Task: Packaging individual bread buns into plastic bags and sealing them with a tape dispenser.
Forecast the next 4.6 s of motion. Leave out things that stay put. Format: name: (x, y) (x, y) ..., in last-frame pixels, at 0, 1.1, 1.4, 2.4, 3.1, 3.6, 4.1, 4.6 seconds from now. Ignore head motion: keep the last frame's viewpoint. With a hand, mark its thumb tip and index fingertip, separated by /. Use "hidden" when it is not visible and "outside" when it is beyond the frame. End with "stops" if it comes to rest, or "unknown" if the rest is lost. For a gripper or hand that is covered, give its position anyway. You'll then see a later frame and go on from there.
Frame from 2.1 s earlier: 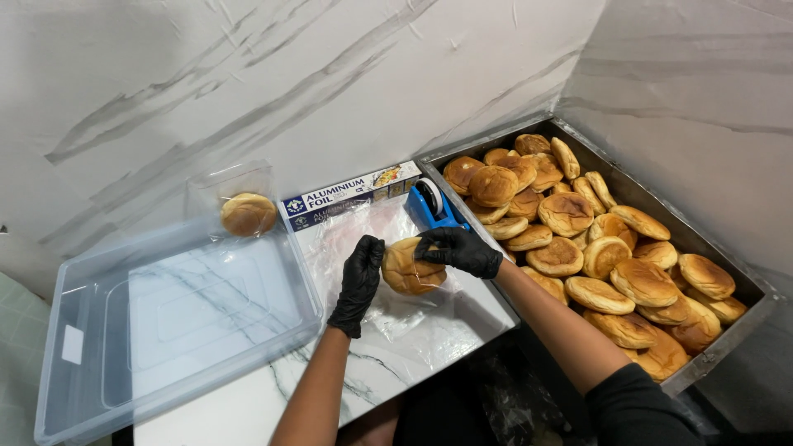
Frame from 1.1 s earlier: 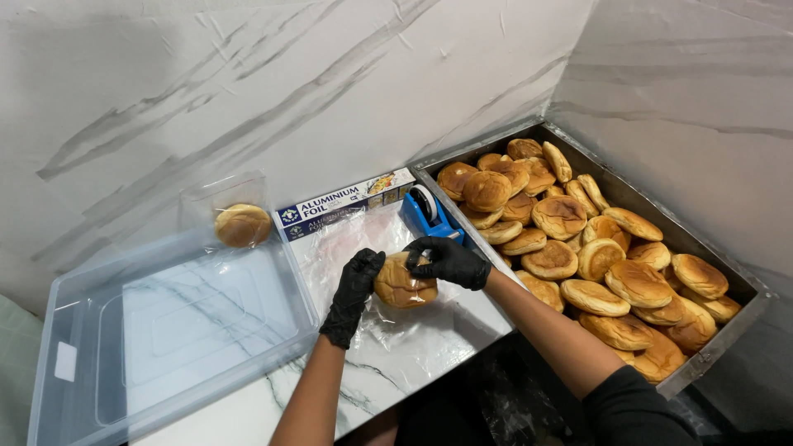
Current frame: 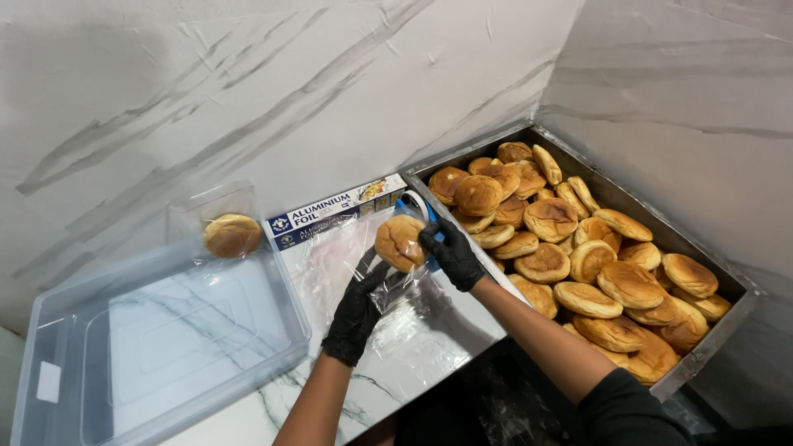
bread bun in clear plastic bag: (400, 243) (399, 237) (392, 244) (389, 246) (395, 238) (395, 257) (367, 254) (360, 251)
left hand: (385, 265)/(382, 244) (393, 272)/(375, 247) (399, 272)/(375, 253) (408, 270)/(371, 249) (384, 277)/(394, 277) (387, 262)/(381, 247) (368, 260)/(362, 246) (364, 258)/(356, 243)
right hand: (417, 231)/(421, 230) (406, 247)/(408, 237) (404, 257)/(417, 255) (415, 238)/(410, 230) (426, 225)/(416, 221) (436, 215)/(422, 214) (451, 220)/(429, 208) (390, 271)/(394, 272)

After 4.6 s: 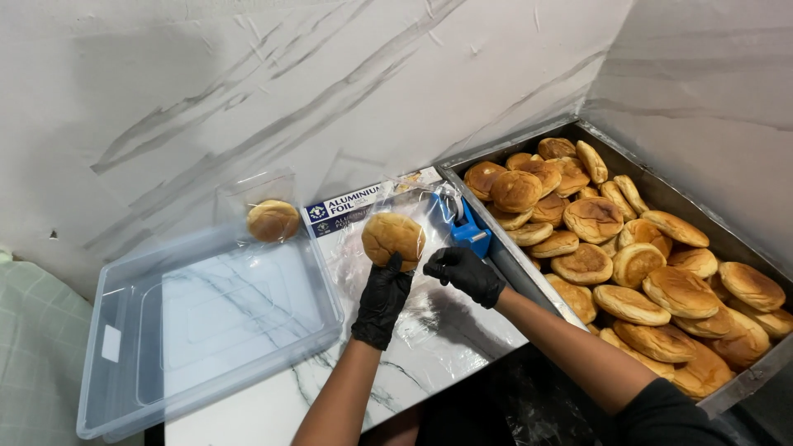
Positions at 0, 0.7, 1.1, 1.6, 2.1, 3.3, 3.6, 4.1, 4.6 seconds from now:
bread bun in clear plastic bag: (393, 240) (418, 244) (416, 264) (258, 235) (263, 232) (268, 238) stops
clear plastic bag: hidden hidden hidden hidden hidden (405, 266) (413, 259) (425, 270) (430, 273)
left hand: (397, 247)/(390, 232) (386, 236)/(386, 220) (406, 277)/(396, 250) (258, 247)/(243, 236) (260, 243)/(236, 238) (398, 261)/(390, 240) (434, 272)/(437, 239) (415, 258)/(391, 230) (412, 250)/(409, 247)
right hand: (422, 261)/(426, 262) (427, 244)/(423, 238) (434, 251)/(431, 230) (425, 270)/(417, 256) (421, 275)/(414, 267) (436, 246)/(434, 240) (444, 233)/(439, 226) (443, 239)/(444, 237) (451, 234)/(448, 232)

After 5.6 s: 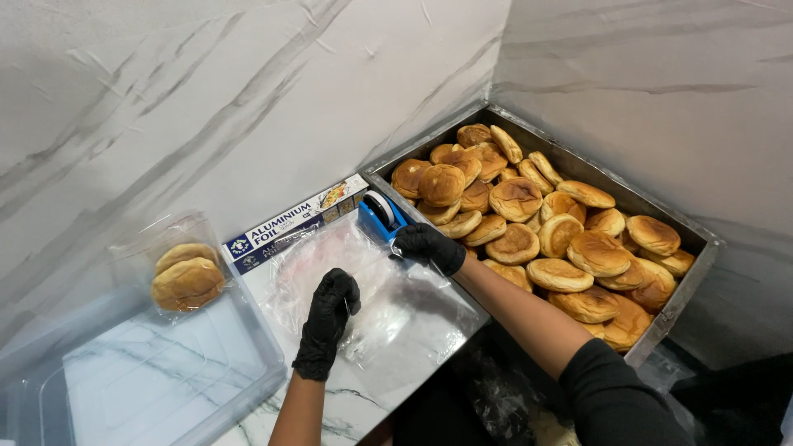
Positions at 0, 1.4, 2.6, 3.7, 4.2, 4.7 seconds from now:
golden-brown bread bun: (441, 185) (387, 245) (377, 279) (384, 252) (379, 261) (375, 265)
clear plastic bag: (384, 295) (396, 319) (380, 294) (382, 265) stops
left hand: (344, 275)/(348, 278) (368, 283)/(378, 284) (355, 269)/(347, 257) (352, 274)/(357, 253) (344, 267)/(356, 251) (354, 268)/(360, 257)
right hand: (393, 239)/(394, 245) (397, 230)/(391, 198) (374, 291)/(371, 273) (392, 226)/(387, 225) (380, 240)/(387, 227) (393, 227)/(397, 229)

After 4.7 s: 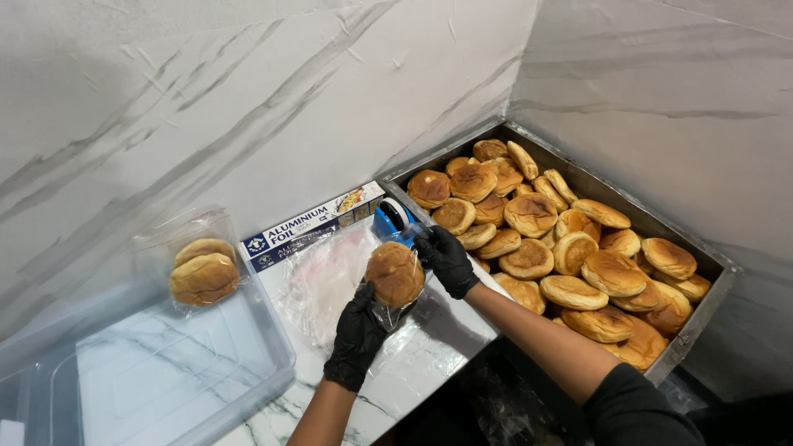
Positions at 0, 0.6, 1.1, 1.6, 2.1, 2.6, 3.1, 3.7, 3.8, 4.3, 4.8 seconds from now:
golden-brown bread bun: (395, 274) (376, 279) (376, 286) (370, 282) (377, 284) (368, 288) (362, 283) (375, 268) (378, 263) (258, 277) (217, 291)
clear plastic bag: (398, 275) (381, 282) (386, 287) (381, 282) (388, 282) (376, 283) (367, 274) (376, 262) (378, 259) (256, 269) (215, 284)
left hand: (375, 276)/(381, 265) (356, 284)/(361, 269) (354, 287)/(365, 277) (367, 265)/(355, 257) (343, 277)/(358, 262) (360, 279)/(352, 268) (353, 269)/(345, 262) (350, 261)/(342, 241) (349, 268)/(337, 240) (252, 300)/(225, 268) (218, 300)/(194, 289)
right hand: (414, 238)/(417, 240) (418, 239)/(407, 242) (403, 259)/(400, 257) (405, 267)/(400, 255) (409, 261)/(405, 257) (408, 268)/(402, 263) (416, 251)/(416, 244) (378, 277)/(376, 255) (388, 275)/(384, 251) (387, 298)/(376, 285) (386, 311)/(379, 304)

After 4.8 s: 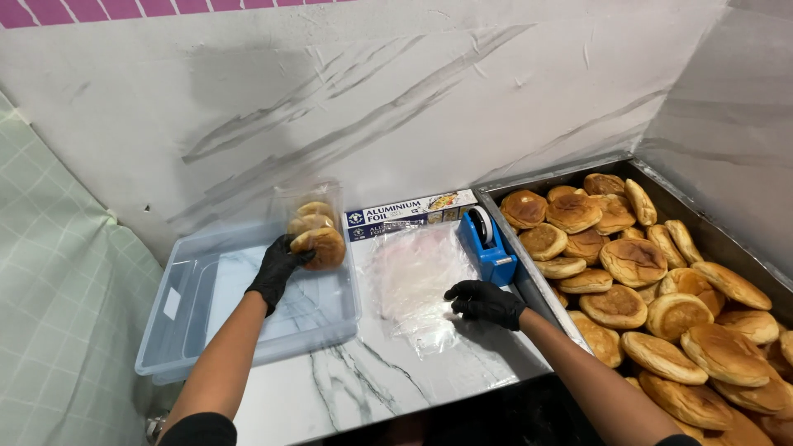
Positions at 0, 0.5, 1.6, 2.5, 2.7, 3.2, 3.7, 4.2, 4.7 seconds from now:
golden-brown bread bun: (633, 261) (633, 261) (633, 261) (633, 261) (633, 261) (633, 261) (633, 261) (633, 261) (655, 265)
clear plastic bag: (419, 287) (419, 287) (462, 273) (462, 294) (463, 297) (468, 313) (469, 310) (462, 314) (461, 317)
left hand: (320, 252)/(305, 239) (330, 238)/(316, 219) (486, 299)/(480, 260) (452, 265)/(448, 258) (452, 264)/(448, 263) (437, 274)/(441, 269) (436, 267)/(450, 266) (456, 286)/(457, 275) (455, 279)/(459, 280)
right hand: (451, 304)/(447, 298) (451, 302)/(448, 298) (490, 257)/(487, 250) (492, 261)/(494, 257) (493, 259)/(492, 254) (497, 259)/(496, 263) (499, 257)/(500, 270) (524, 241)/(518, 242) (619, 256)/(668, 241)

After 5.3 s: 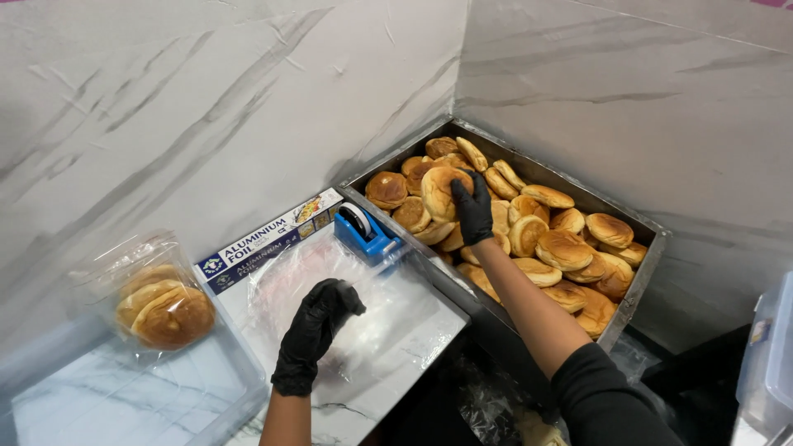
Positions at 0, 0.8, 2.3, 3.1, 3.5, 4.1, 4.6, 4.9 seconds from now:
golden-brown bread bun: (445, 193) (359, 258) (357, 258) (354, 270) (362, 293) (351, 304) (365, 297) (357, 262)
clear plastic bag: (365, 325) (369, 323) (377, 317) (363, 302) (371, 311) (360, 322) (369, 305) (361, 271)
left hand: (334, 294)/(343, 286) (355, 290)/(352, 296) (342, 292)/(342, 292) (332, 278)/(337, 286) (338, 278)/(340, 284) (323, 272)/(328, 282) (300, 270)/(315, 266) (316, 273)/(333, 258)
right hand: (453, 178)/(460, 170) (370, 251)/(360, 230) (366, 267)/(361, 231) (364, 273)/(357, 243) (358, 270)/(343, 258) (355, 295)/(341, 272) (362, 266)/(357, 256) (384, 236)/(386, 226)

